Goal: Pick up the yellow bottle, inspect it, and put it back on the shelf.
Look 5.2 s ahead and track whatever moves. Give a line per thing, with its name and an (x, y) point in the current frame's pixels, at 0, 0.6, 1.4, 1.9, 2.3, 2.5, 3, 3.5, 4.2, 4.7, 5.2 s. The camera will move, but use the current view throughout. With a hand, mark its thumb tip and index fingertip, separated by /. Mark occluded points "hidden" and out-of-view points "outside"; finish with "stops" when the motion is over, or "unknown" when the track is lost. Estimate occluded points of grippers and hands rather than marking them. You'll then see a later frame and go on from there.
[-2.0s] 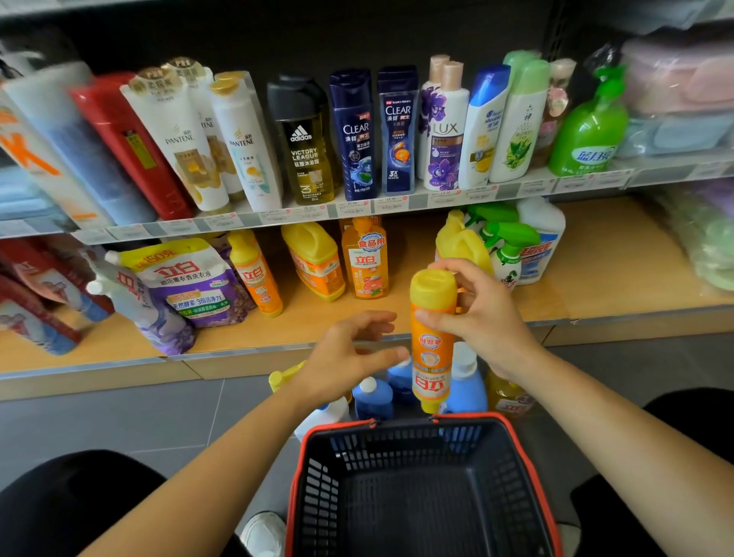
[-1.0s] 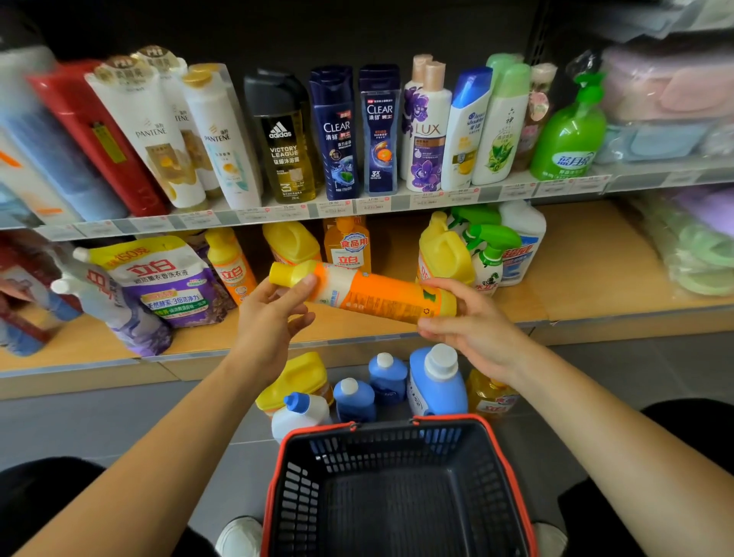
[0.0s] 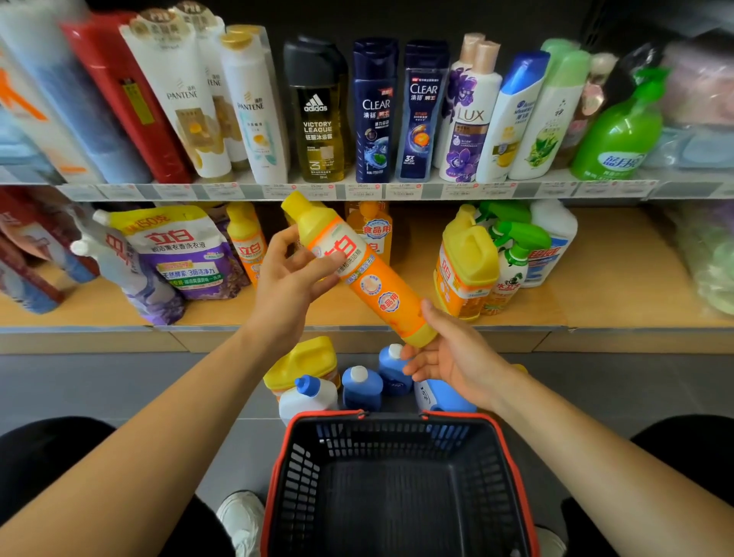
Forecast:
slim yellow dish soap bottle with orange label: (360, 271) (355, 309) (345, 304) (336, 335) (344, 338) (346, 335) hidden hidden hidden (365, 344) (365, 344)
slim yellow dish soap bottle with orange label: (248, 241) (248, 241) (248, 241) (245, 244) (267, 257) (288, 263) (341, 296) (358, 314) (358, 318) (392, 327) (390, 330)
left hand: (342, 253)/(318, 231) (376, 308)/(358, 264) (256, 257)/(234, 255) (272, 258)/(242, 256) (280, 276)/(261, 258) (294, 289)/(283, 262) (351, 299)/(347, 293) (346, 268)/(342, 252) (346, 265)/(344, 254) (388, 297)/(389, 266) (379, 310)/(374, 300)
right hand: (421, 302)/(398, 325) (364, 354)/(367, 325) (350, 332)/(353, 293) (339, 357)/(343, 334) (353, 351)/(353, 333) (357, 350)/(355, 323) (351, 358)/(371, 323) (379, 345)/(362, 343) (384, 343)/(365, 348) (378, 356)/(387, 313) (379, 362)/(386, 315)

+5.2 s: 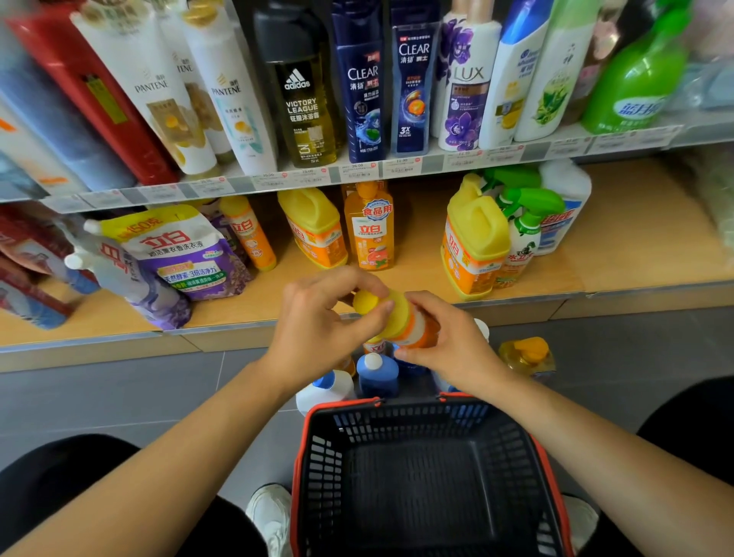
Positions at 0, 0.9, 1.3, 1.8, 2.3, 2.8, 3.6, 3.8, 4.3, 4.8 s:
slim yellow dish soap bottle with orange label: (400, 320) (408, 305) (400, 346) (396, 349) (397, 358) (405, 325) (391, 294) (403, 310) (412, 320) (413, 326)
left hand: (387, 299)/(380, 289) (358, 280)/(380, 260) (376, 280)/(384, 256) (371, 271)/(374, 243) (360, 254)/(380, 237) (370, 281)/(375, 265) (387, 305)/(372, 262) (402, 324)/(392, 273) (393, 293)/(401, 286) (403, 325)/(401, 297)
right hand: (392, 351)/(395, 301) (406, 336)/(419, 284) (397, 371)/(387, 321) (389, 368)/(377, 322) (397, 362)/(374, 330) (394, 332)/(392, 297) (426, 304)/(438, 288) (395, 347)/(398, 280) (399, 346)/(403, 295) (397, 349)/(399, 300)

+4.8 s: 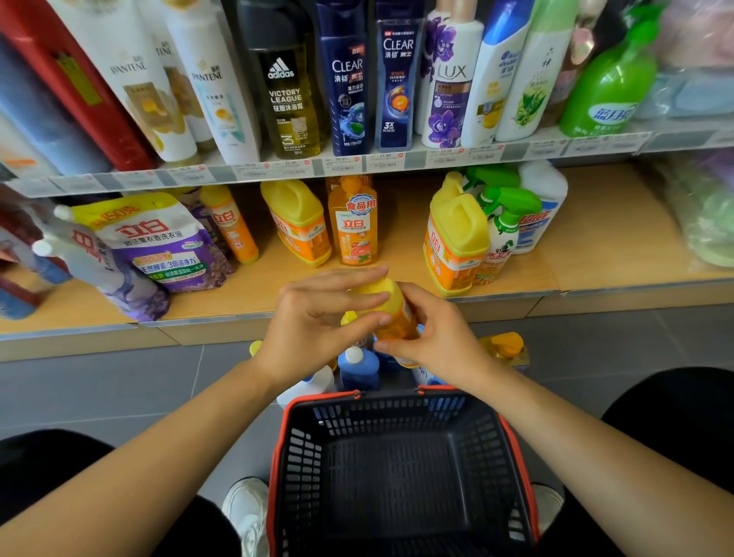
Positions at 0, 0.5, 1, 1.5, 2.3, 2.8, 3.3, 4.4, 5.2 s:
slim yellow dish soap bottle with orange label: (391, 318) (381, 315) (326, 301) (174, 327) (221, 353) (233, 353) stops
slim yellow dish soap bottle with orange label: (229, 224) (229, 224) (229, 224) (229, 224) (229, 224) (230, 225) (257, 260) (342, 342) (373, 335)
left hand: (382, 317)/(380, 289) (345, 322)/(345, 306) (292, 353)/(281, 312) (178, 301)/(167, 283) (232, 342)/(221, 337) (248, 345)/(231, 337) (219, 291)/(217, 277) (307, 262)/(291, 235) (333, 268)/(356, 257)
right hand: (376, 341)/(379, 294) (373, 309)/(398, 236) (366, 280)/(380, 262) (319, 370)/(319, 338) (231, 255)/(251, 218) (220, 238)/(236, 213) (254, 281)/(257, 245) (328, 354)/(330, 313) (365, 353)/(364, 312)

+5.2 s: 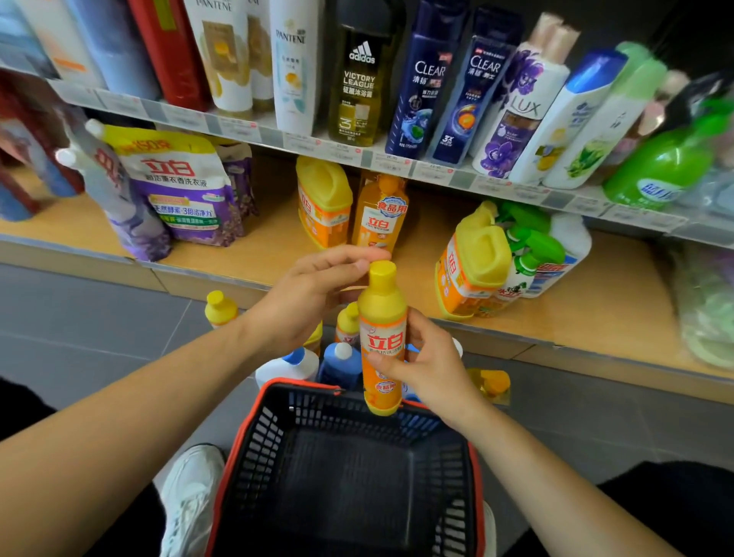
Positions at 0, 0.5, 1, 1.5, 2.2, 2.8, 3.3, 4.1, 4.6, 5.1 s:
slim yellow dish soap bottle with orange label: (383, 339) (379, 352) (387, 360) (383, 365) (402, 333) (414, 308) (397, 328) (400, 342) (389, 337) (385, 300)
left hand: (364, 262)/(388, 257) (372, 261)/(389, 241) (370, 257)/(385, 256) (365, 254)/(381, 261) (365, 312)/(373, 288) (377, 341)/(367, 306) (401, 340)/(399, 292) (381, 333)/(383, 302) (358, 311)/(366, 279) (347, 365)/(338, 344)
right hand: (367, 353)/(376, 313) (384, 341)/(371, 320) (378, 348)/(375, 319) (378, 352)/(371, 326) (393, 328)/(400, 303) (429, 308)/(426, 315) (381, 361)/(388, 303) (379, 354)/(387, 310) (373, 331)/(382, 290) (397, 281)/(430, 245)

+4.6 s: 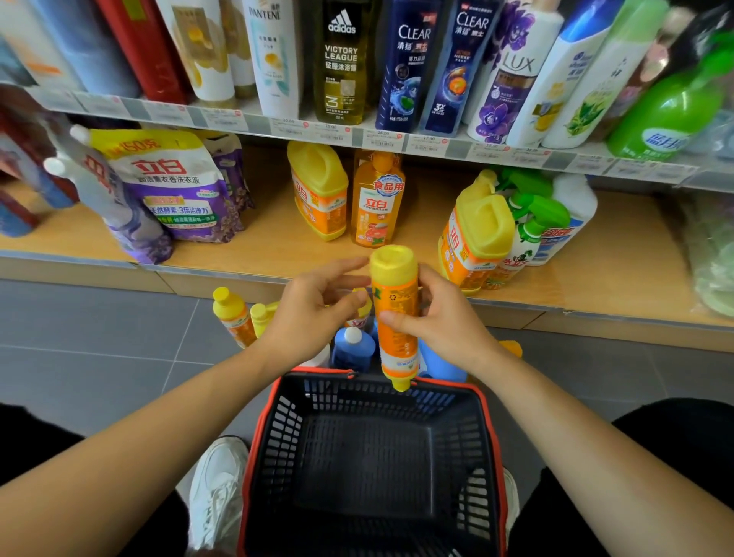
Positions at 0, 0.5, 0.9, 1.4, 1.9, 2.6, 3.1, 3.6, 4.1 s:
slim yellow dish soap bottle with orange label: (359, 312) (359, 312) (359, 312) (353, 307) (308, 218) (278, 208) (282, 207) (265, 209) (255, 192)
slim yellow dish soap bottle with orange label: (396, 316) (389, 280) (298, 232) (257, 195) (261, 196) (266, 198) (268, 196) (265, 177) hidden
left hand: (363, 293)/(368, 261) (357, 348)/(347, 329) (284, 222)/(272, 204) (269, 190)/(256, 170) (270, 192)/(249, 166) (265, 219)/(252, 189) (268, 218)/(259, 192) (263, 231)/(253, 201) (267, 228)/(253, 194)
right hand: (379, 312)/(385, 270) (400, 259)/(430, 220) (354, 291)/(354, 279) (356, 303)/(354, 288) (321, 197)/(315, 178) (285, 205)/(294, 179) (292, 223)/(303, 193) (279, 238)/(290, 209) (274, 235)/(276, 205)

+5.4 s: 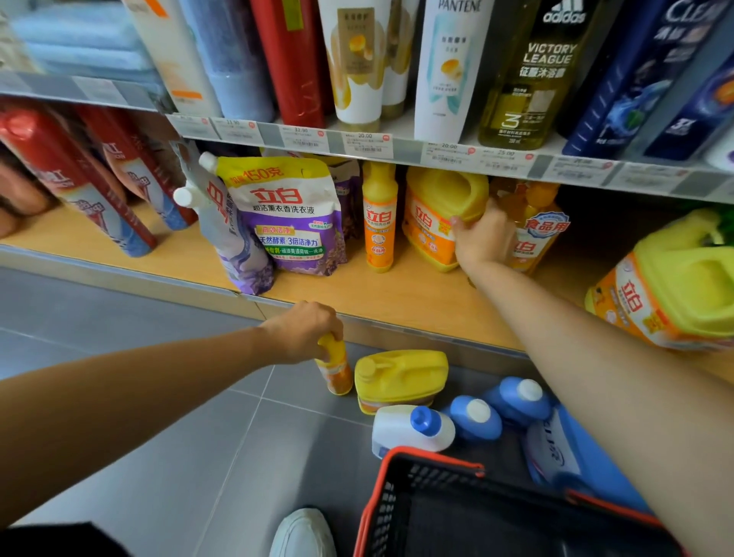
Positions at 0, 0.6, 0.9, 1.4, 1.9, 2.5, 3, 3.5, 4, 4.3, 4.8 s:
slim yellow dish soap bottle with orange label: (333, 361) (343, 288) (363, 264) (374, 250) (367, 243) stops
yellow detergent jug with handle: (400, 380) (400, 380) (400, 380) (400, 380) (394, 381) (461, 311) (444, 258) (445, 249) (437, 225) (439, 223) (457, 226)
left hand: (330, 355)/(340, 335) (348, 242)/(337, 233) (374, 220)/(362, 199) (388, 251)/(362, 220) (382, 253)/(355, 223) (364, 298)/(356, 282) (438, 299)/(412, 254) (473, 290)/(407, 266) (464, 255)/(411, 256) (459, 255)/(410, 250) (470, 395)/(464, 372)
right hand: (454, 216)/(473, 213) (342, 339)/(355, 283) (362, 300)/(372, 257) (374, 286)/(386, 264) (408, 393)/(397, 359) (471, 281)/(468, 262) (460, 226)/(458, 208) (513, 251)/(569, 220) (514, 247)/(556, 207) (518, 250)/(558, 205) (595, 397)/(582, 356)

